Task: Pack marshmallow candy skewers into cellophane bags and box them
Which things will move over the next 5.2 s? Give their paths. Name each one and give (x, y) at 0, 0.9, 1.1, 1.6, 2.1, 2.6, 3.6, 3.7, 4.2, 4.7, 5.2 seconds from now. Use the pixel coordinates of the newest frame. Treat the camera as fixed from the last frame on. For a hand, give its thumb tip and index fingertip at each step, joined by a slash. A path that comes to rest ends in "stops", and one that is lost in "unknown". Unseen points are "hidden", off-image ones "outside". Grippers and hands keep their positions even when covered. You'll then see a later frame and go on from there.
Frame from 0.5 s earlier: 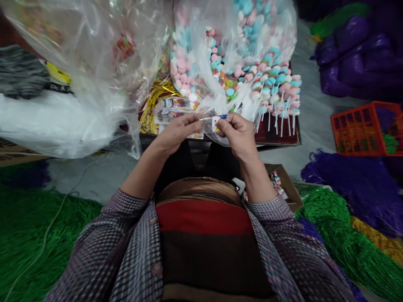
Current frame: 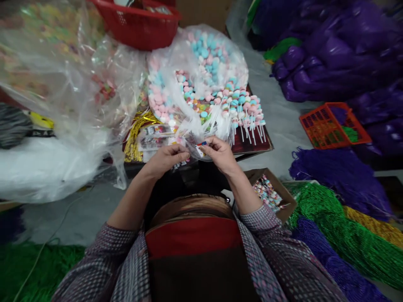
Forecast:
printed cellophane bag: (188, 146) (185, 145) (181, 141) (165, 139) (160, 134) (155, 130) (170, 141) (169, 142) (172, 146) (158, 139) (163, 140)
marshmallow candy skewer: hidden hidden hidden hidden (232, 103) (207, 121) (189, 104) (181, 104) (189, 95) (193, 141) (200, 144)
left hand: (191, 154)/(188, 156) (188, 142)/(186, 150) (185, 142)/(180, 148) (168, 134)/(165, 146) (159, 131)/(158, 144) (141, 121)/(145, 142) (161, 130)/(160, 150) (162, 131)/(161, 150) (172, 135)/(168, 147) (148, 131)/(151, 152) (156, 132)/(156, 150)
right hand: (198, 147)/(202, 148) (198, 134)/(207, 151) (195, 129)/(206, 145) (219, 100)/(223, 97) (227, 97)/(227, 99) (212, 149)/(215, 147) (199, 140)/(200, 141) (195, 138)/(196, 139) (192, 135)/(189, 136) (210, 158)/(214, 157) (219, 155)/(220, 156)

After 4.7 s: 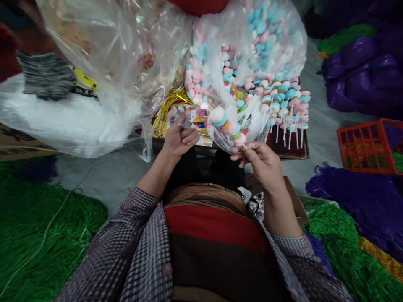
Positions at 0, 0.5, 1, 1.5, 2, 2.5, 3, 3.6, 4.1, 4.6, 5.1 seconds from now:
printed cellophane bag: (189, 118) (194, 121) (194, 126) (194, 124) (197, 125) (197, 127) (198, 129) (197, 126) (195, 125) (204, 127) (205, 129)
marshmallow candy skewer: (228, 128) (232, 133) (233, 133) (236, 143) (238, 134) (236, 137) (236, 141) (229, 146) (227, 145) (279, 117) (267, 95)
left hand: (180, 107)/(179, 131) (188, 110)/(186, 130) (187, 113)/(186, 130) (188, 112)/(187, 130) (190, 111)/(188, 131) (192, 114)/(189, 131) (199, 119)/(189, 131) (193, 117)/(187, 127) (194, 117)/(189, 126) (200, 115)/(195, 128) (204, 120)/(194, 130)
right hand: (245, 150)/(246, 151) (252, 149)/(251, 151) (253, 152)/(252, 154) (264, 153)/(260, 152) (265, 149)/(262, 148) (259, 152)/(258, 152) (260, 152)/(258, 153) (255, 158)/(251, 162) (254, 159)/(252, 162) (238, 147)/(243, 150) (237, 128)/(230, 130)

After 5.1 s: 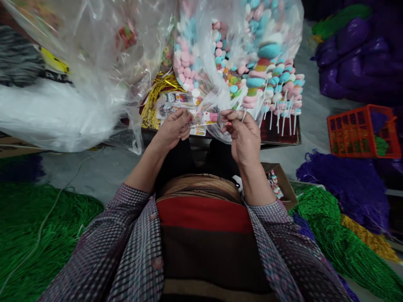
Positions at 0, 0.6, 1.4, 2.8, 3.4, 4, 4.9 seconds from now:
printed cellophane bag: (196, 117) (199, 120) (183, 113) (193, 115) (196, 118) (198, 91) (187, 79)
marshmallow candy skewer: (259, 75) (222, 105) (237, 110) (221, 130) (220, 134) (220, 121) (201, 104)
left hand: (195, 107)/(184, 119) (202, 115)/(193, 124) (176, 101)/(172, 122) (195, 109)/(193, 111) (199, 113)/(191, 113) (154, 63)/(200, 82) (214, 110)/(213, 104)
right hand: (230, 115)/(223, 118) (218, 132)/(209, 133) (245, 139)/(234, 150) (234, 145)/(231, 146) (238, 143)/(238, 145) (231, 138)/(231, 139) (225, 135)/(217, 136)

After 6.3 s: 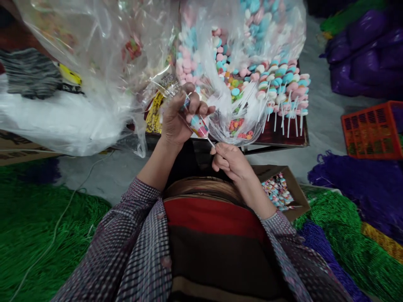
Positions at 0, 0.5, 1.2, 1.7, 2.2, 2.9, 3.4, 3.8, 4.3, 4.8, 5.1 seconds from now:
printed cellophane bag: (179, 102) (186, 106) (197, 97) (191, 109) (188, 104) (191, 103) (235, 120) (213, 107) (145, 96) (145, 96) (152, 91)
marshmallow candy skewer: (191, 116) (191, 113) (197, 97) (191, 109) (188, 104) (191, 104) (235, 120) (213, 107) (145, 98) (146, 98) (153, 93)
left hand: (183, 81)/(191, 92) (199, 91)/(205, 99) (213, 118)/(214, 121) (215, 129)/(207, 142) (192, 99)/(206, 98) (214, 117)/(212, 133) (228, 136)/(219, 139) (205, 128)/(198, 132) (149, 106)/(158, 121) (149, 106)/(157, 119) (155, 101)/(163, 115)
right hand: (215, 141)/(211, 151) (212, 138)/(205, 143) (218, 134)/(216, 143) (218, 133)/(216, 142) (214, 136)/(212, 144) (216, 138)/(217, 142) (221, 119)/(225, 116) (200, 102)/(206, 103) (175, 93)/(177, 97) (171, 81)/(179, 91) (168, 91)/(176, 100)

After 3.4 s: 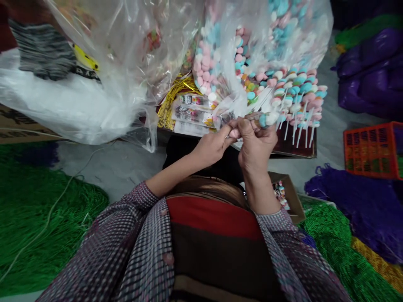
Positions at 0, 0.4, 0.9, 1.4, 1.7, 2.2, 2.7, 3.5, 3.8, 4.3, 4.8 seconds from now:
printed cellophane bag: (254, 124) (234, 108) (162, 88) (162, 88) (170, 84) (180, 88) (197, 86) (212, 93) (213, 89) (205, 91) (189, 94)
marshmallow candy skewer: (254, 124) (234, 108) (162, 90) (162, 90) (171, 86) (180, 90) (197, 88) (212, 94) (213, 90) (205, 92) (189, 94)
gold twist tie: hidden hidden hidden (191, 84) (188, 88) (192, 93) (192, 109) (204, 115) (203, 112) (204, 117) (203, 121)
left hand: (244, 140)/(232, 142) (220, 129)/(213, 132) (165, 99)/(172, 116) (164, 99)/(171, 114) (172, 95)/(178, 110) (184, 97)/(184, 109) unknown
right hand: (242, 121)/(245, 119) (223, 102)/(225, 104) (189, 88)/(190, 93) (188, 76)/(194, 87) (187, 85)/(193, 97) (196, 95)/(199, 104) (193, 109)/(197, 116) (205, 110)/(207, 118) (204, 110)/(204, 114) (206, 113)/(204, 119) (208, 113)/(206, 119)

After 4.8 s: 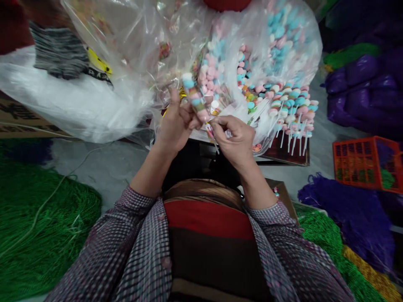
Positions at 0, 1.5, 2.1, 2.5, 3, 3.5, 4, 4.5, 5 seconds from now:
printed cellophane bag: hidden (203, 108) (208, 104) (233, 127) (231, 129) (227, 127) (225, 120) (217, 113) (216, 109)
left hand: (173, 83)/(208, 113) (209, 101)/(205, 101) (211, 97)/(204, 103) (237, 130)/(234, 125) (234, 129)/(217, 137) (227, 125)/(214, 136) (223, 120)/(213, 132) (213, 113)/(208, 126) (210, 108)/(205, 119)
right hand: (214, 118)/(211, 124) (287, 198)/(291, 204) (275, 155)/(271, 152) (238, 126)/(236, 131) (241, 129)/(238, 141) (258, 108)/(252, 123) (258, 100)/(265, 93) unknown

